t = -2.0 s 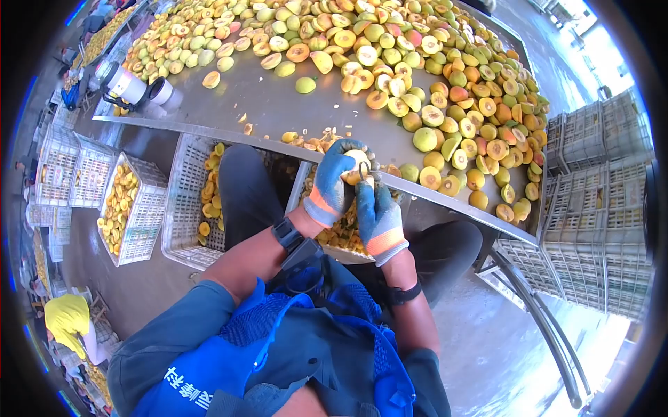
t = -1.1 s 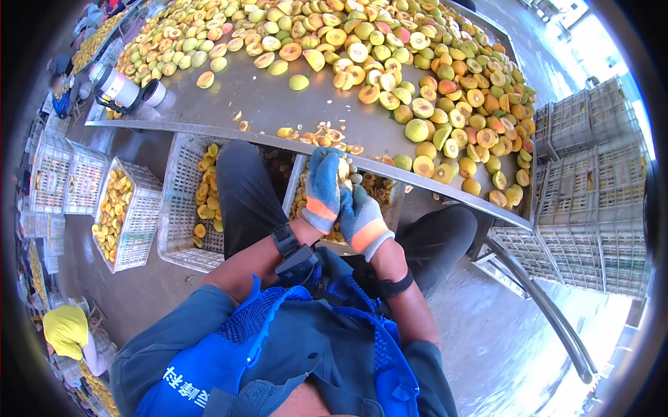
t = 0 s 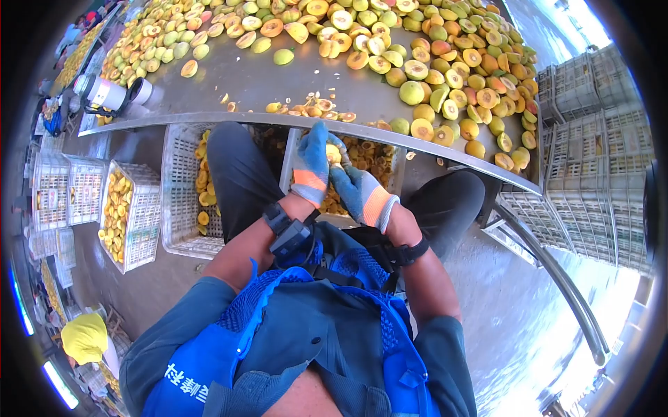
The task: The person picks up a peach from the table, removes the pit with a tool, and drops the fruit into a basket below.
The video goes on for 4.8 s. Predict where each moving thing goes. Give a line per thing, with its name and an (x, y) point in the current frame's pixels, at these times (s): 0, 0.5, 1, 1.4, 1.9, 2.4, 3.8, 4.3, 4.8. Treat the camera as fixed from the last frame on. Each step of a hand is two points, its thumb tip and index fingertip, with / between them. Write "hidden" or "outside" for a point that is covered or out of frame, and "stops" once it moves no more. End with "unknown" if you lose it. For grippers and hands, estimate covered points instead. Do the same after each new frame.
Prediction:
metal pitting tool: (338, 168) (335, 175) (338, 184) (327, 184) (356, 177) (372, 117) (329, 152) (329, 156) (319, 170)
yellow peach half: (332, 154) (335, 165) (305, 143) hidden hidden hidden hidden hidden hidden
orange-yellow peach half: (357, 60) (357, 60) (357, 60) (357, 60) (361, 57) (345, 112) (320, 141) (323, 145) (315, 157)
left hand: (320, 125)/(335, 141) (330, 132)/(344, 156) (291, 120)/(309, 123) (193, 128)/(180, 120) (362, 68)/(361, 54) (338, 124)/(345, 94) (309, 131)/(318, 129) (312, 129)/(326, 137) (295, 129)/(318, 146)
right hand: (333, 174)/(334, 182) (336, 175)/(333, 198) (339, 179)/(332, 202) (327, 191)/(331, 195) (357, 184)/(357, 186) (353, 123)/(353, 129) (325, 161)/(328, 162) (326, 165)/(321, 171) (318, 172)/(315, 192)

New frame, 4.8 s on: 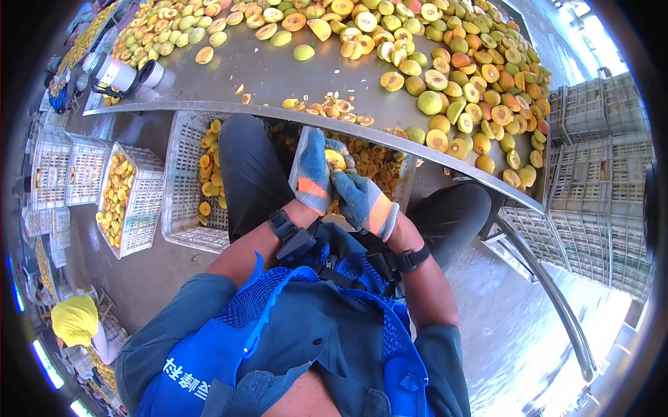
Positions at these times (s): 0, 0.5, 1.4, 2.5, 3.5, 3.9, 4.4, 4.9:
metal pitting tool: (336, 173) (345, 186) (353, 191) (377, 132) (348, 154) (346, 158) (343, 165) (337, 175)
yellow-green peach half: (391, 81) (391, 81) (395, 77) (361, 111) (341, 142) (340, 146) (337, 155) (338, 163)
left hand: (316, 129)/(338, 149) (326, 128)/(348, 150) (385, 83)/(379, 70) (344, 95)/(367, 95) (330, 129)/(342, 129) (326, 133)/(339, 133) (327, 132)/(344, 147) (328, 133)/(342, 153)
right hand: (336, 175)/(331, 195) (352, 176)/(342, 199) (352, 196)/(360, 199) (375, 145)/(373, 142) (344, 163)/(350, 166) (342, 167)/(348, 170) (340, 173)/(337, 178) (340, 175)/(335, 199)

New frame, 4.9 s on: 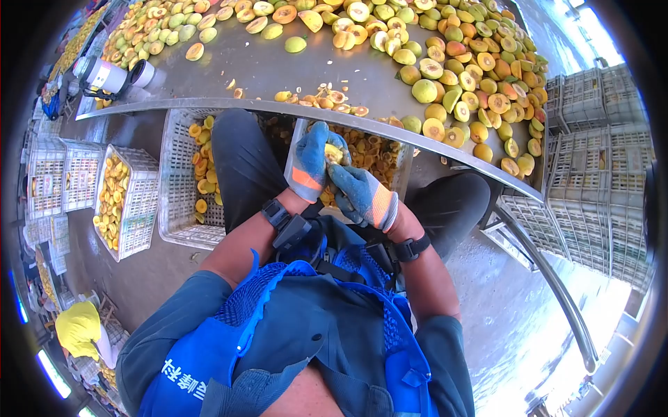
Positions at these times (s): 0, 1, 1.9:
metal pitting tool: (333, 167) (334, 190) (385, 134)
yellow-green peach half: (409, 74) (409, 74) (366, 82)
left hand: (322, 125)/(337, 145) (226, 92)/(218, 82) (354, 68)/(373, 73)
right hand: (335, 167)/(331, 191) (334, 192)/(344, 195) (381, 146)/(375, 146)

